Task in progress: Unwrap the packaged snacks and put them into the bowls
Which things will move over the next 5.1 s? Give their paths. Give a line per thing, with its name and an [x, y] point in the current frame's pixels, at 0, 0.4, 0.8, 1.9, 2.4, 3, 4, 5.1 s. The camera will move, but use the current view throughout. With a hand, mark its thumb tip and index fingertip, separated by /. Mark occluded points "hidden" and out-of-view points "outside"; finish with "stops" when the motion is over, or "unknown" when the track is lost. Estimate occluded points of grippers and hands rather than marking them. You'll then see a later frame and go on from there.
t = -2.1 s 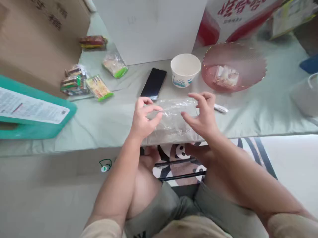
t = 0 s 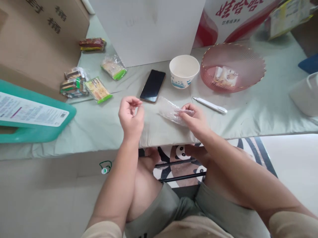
clear plastic wrap: [173, 111] [173, 115] [167, 109] hidden [185, 75] stops
green-edged cracker pack: [114, 67] [114, 67] [114, 67] [114, 67] [114, 67] [114, 67] [128, 89] [153, 98]
left hand: [145, 106]/[140, 102] [174, 111]/[174, 108] [165, 111]/[159, 104] unknown
right hand: [177, 114]/[183, 114] [173, 113]/[176, 109] [170, 107]/[174, 109] [180, 89]/[181, 90] [167, 99]/[168, 101] [140, 117]/[139, 118] [117, 111]/[102, 95] [206, 110]/[213, 98]

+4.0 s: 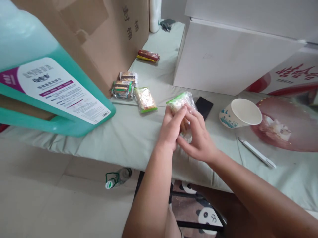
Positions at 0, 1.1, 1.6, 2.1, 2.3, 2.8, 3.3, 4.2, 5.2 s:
clear plastic wrap: hidden hidden hidden hidden hidden hidden hidden [198, 138] [203, 165]
green-edged cracker pack: [181, 108] [202, 125] [206, 130] [211, 133] [211, 131] [193, 115] [213, 142] [213, 142] [220, 154]
white utility knife: [257, 153] [255, 150] [249, 149] [255, 138] [244, 145] [242, 149] [301, 160] [296, 161] [296, 161]
left hand: [183, 104]/[180, 105] [208, 117]/[206, 117] [217, 125]/[214, 124] [216, 144]/[219, 133] [218, 144]/[219, 135] [209, 123]/[192, 114] [222, 147]/[219, 133] [200, 130]/[199, 130] [189, 134]/[190, 134]
right hand: [182, 132]/[180, 114] [258, 157]/[264, 145] [233, 160]/[235, 142] [248, 141]/[236, 143] [241, 144]/[229, 152] [235, 152]/[228, 161] [257, 157]/[252, 142] [237, 151]/[232, 140] [240, 161]/[235, 142]

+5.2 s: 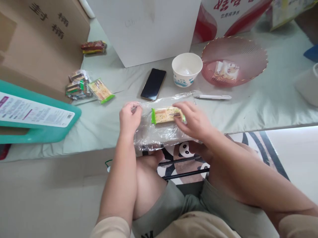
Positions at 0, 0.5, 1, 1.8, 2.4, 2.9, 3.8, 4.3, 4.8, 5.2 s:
clear plastic wrap: [161, 129] [156, 123] [168, 116] [166, 118] [170, 113] [172, 106] [170, 114] [169, 123] [174, 131] [172, 115]
green-edged cracker pack: [168, 115] [169, 114] [251, 39] [234, 59] stops
left hand: [141, 108]/[141, 108] [135, 93]/[136, 102] [144, 97]/[144, 103] [150, 117]/[149, 122] [146, 128]/[149, 129] [139, 111]/[140, 114] [140, 113]/[139, 111] [133, 109]/[133, 112] [144, 115]/[178, 116] [172, 118]/[173, 111]
right hand: [180, 114]/[175, 100] [169, 120]/[163, 105] [231, 66]/[261, 27] [184, 143]/[179, 140] [196, 130]/[192, 113] [200, 102]/[203, 106] [190, 112]/[190, 99] [170, 143]/[167, 144] [182, 114]/[188, 117] [185, 112]/[189, 115]

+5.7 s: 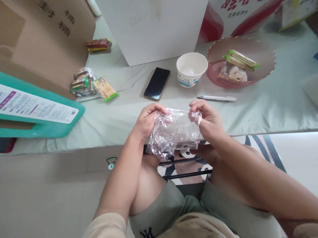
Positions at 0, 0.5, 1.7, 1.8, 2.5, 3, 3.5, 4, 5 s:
clear plastic wrap: [174, 131] [177, 125] [175, 117] [173, 117] [175, 116] [176, 113] [178, 109] [178, 108] [177, 116]
left hand: [166, 110]/[163, 114] [169, 109]/[164, 105] [171, 116]/[167, 111] [170, 113]/[166, 112] [165, 109]/[164, 110] [173, 112]/[166, 111] [181, 108]/[176, 114] [175, 114]/[172, 106] [172, 107]/[174, 106]
right hand: [188, 114]/[192, 112] [186, 110]/[190, 110] [182, 111]/[184, 112] [178, 116]/[179, 113] [186, 110]/[190, 117] [180, 116]/[188, 114] [182, 113]/[184, 109] [181, 109]/[186, 97] [177, 116]/[178, 106]

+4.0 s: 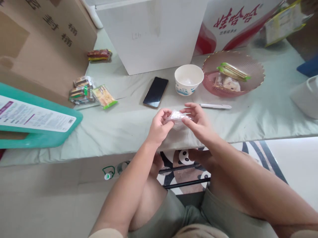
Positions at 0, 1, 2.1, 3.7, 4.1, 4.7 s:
clear plastic wrap: [178, 117] [176, 124] [167, 117] [167, 117] [166, 117] [175, 127]
left hand: [175, 122]/[172, 115] [171, 116]/[173, 114] [165, 109]/[162, 111] [164, 111]/[162, 113] [164, 111]/[161, 112] [174, 121]/[171, 118]
right hand: [181, 118]/[185, 106] [177, 125]/[178, 114] unknown

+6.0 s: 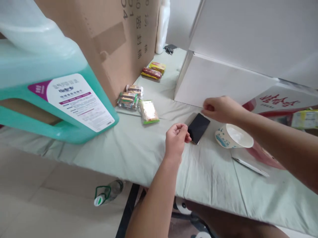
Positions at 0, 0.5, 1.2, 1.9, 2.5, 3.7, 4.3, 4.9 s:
white utility knife: [251, 167] hidden hidden hidden hidden [242, 155] [239, 158] [248, 161]
red snack pack: [152, 74] [145, 72] [147, 82] [148, 95] [157, 110] stops
yellow snack pack: [158, 67] [158, 67] [158, 67] [159, 94] [175, 115] [217, 158] [223, 149] [227, 150]
left hand: [190, 125]/[185, 129] [173, 113]/[177, 130] [181, 126]/[181, 136] [178, 122]/[180, 128] [185, 123]/[182, 134] [244, 144]/[238, 146] [256, 156]/[231, 136] [252, 162]/[231, 143]
right hand: [204, 112]/[207, 113] [149, 69]/[152, 65] [150, 88]/[152, 84] [138, 90]/[144, 86] [173, 121]/[171, 108] [250, 161]/[241, 161] [242, 160]/[240, 162] [248, 162]/[247, 165]

